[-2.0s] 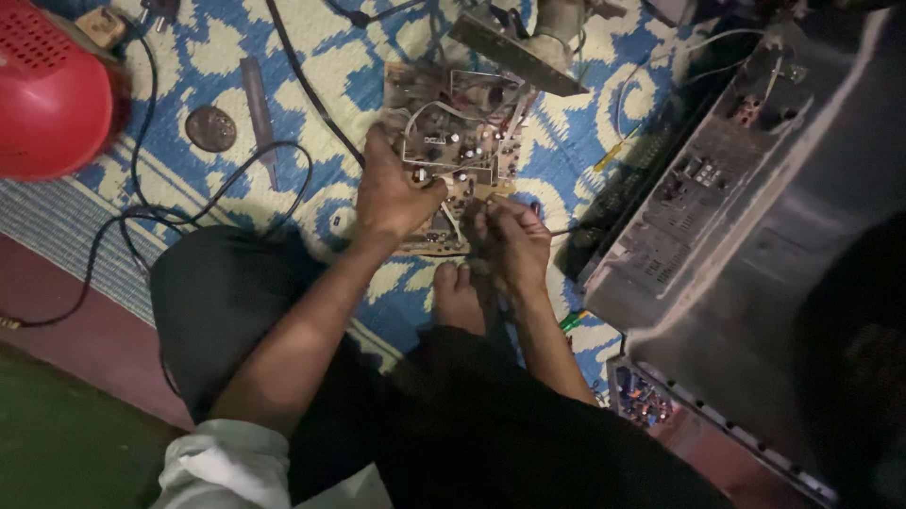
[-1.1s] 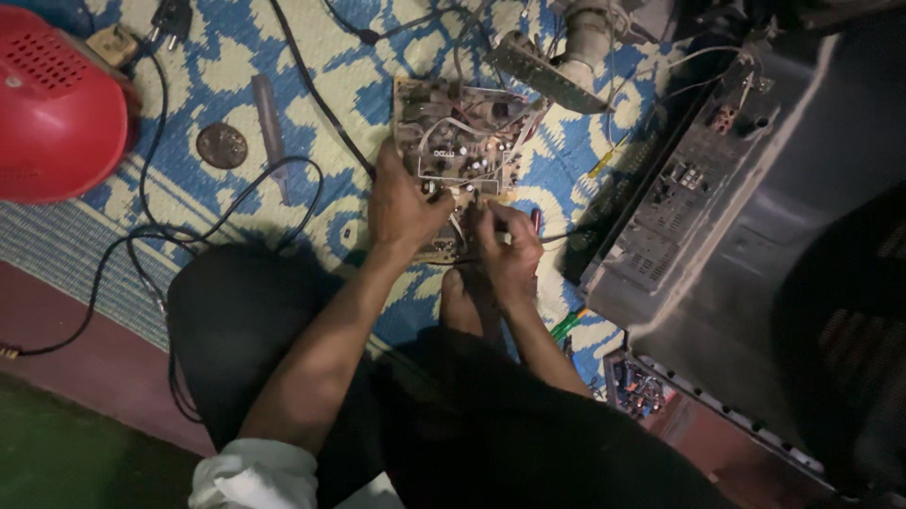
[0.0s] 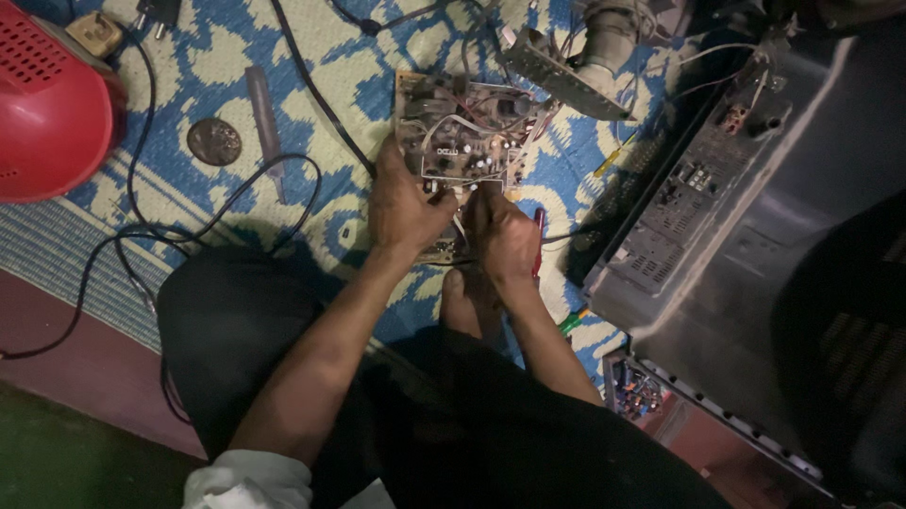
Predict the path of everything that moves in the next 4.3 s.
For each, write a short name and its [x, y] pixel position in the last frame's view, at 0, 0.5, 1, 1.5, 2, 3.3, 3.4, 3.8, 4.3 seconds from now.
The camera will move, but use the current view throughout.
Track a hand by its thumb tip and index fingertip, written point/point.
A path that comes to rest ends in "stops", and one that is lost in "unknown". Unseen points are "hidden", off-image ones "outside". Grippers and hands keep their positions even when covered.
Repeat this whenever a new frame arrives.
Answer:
circuit board with green underside: [457, 167] [457, 167] [457, 167] [457, 167] [457, 167] [457, 167] [457, 171] [453, 172] [471, 203]
left hand: [452, 192]/[391, 130] [452, 194]/[387, 131] [452, 194]/[393, 131] [451, 193]/[392, 131] [447, 193]/[392, 132] [442, 190]/[382, 129] [440, 190]/[382, 130] [429, 180]/[389, 130] [407, 188]/[414, 147]
right hand: [477, 203]/[482, 186] [485, 205]/[485, 184] [475, 197]/[483, 185] [472, 197]/[480, 195] [471, 193]/[477, 198] [477, 222]/[481, 183] [475, 222]/[478, 181] [476, 231]/[479, 179] [502, 267]/[497, 196]

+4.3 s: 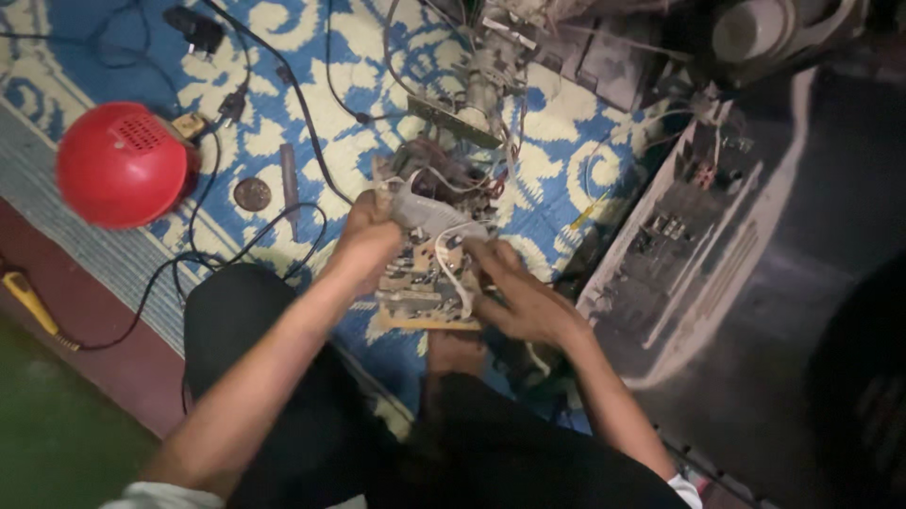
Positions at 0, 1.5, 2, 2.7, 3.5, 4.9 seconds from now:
circuit board with green underside: [436, 238] [432, 197] [432, 193] [431, 194] [429, 193] [478, 183]
left hand: [398, 234]/[408, 204] [396, 250]/[416, 237] [418, 253]/[436, 238] [407, 247]/[427, 226] [422, 254]/[427, 244] [497, 254]/[512, 228]
right hand: [477, 303]/[470, 239] [503, 280]/[462, 229] [503, 281]/[457, 245] [508, 277]/[470, 236] [492, 263]/[471, 256] outside

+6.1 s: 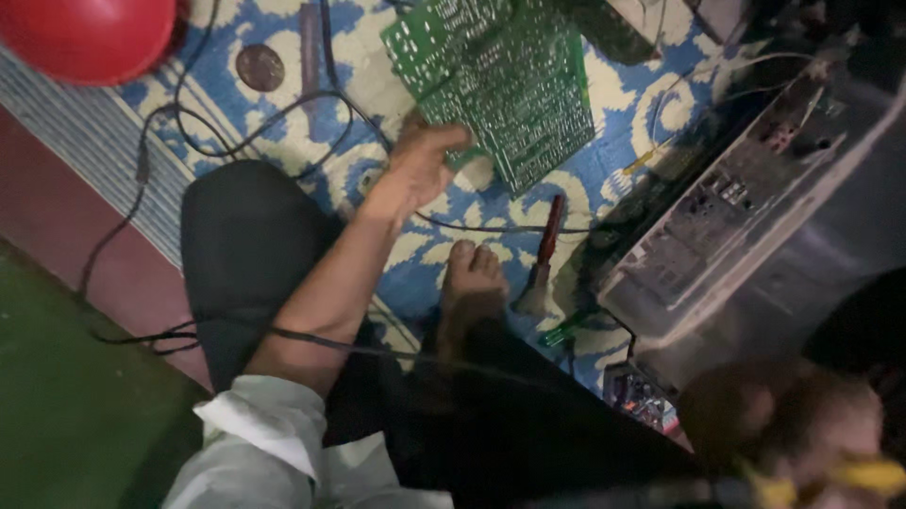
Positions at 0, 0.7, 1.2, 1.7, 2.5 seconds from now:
circuit board with green underside: [498, 73] [494, 85] [485, 100] [465, 100] [461, 101]
yellow soldering iron: [849, 478] [789, 439] [597, 259] [604, 254] [609, 286]
left hand: [461, 134]/[441, 102] [463, 154]/[443, 113] [447, 143]/[447, 137] [417, 154]/[413, 149] [412, 155]/[428, 137]
right hand: [839, 431]/[761, 387] [747, 417]/[708, 388] [625, 272]/[620, 265] [627, 263]/[618, 252] [628, 298]/[627, 290]

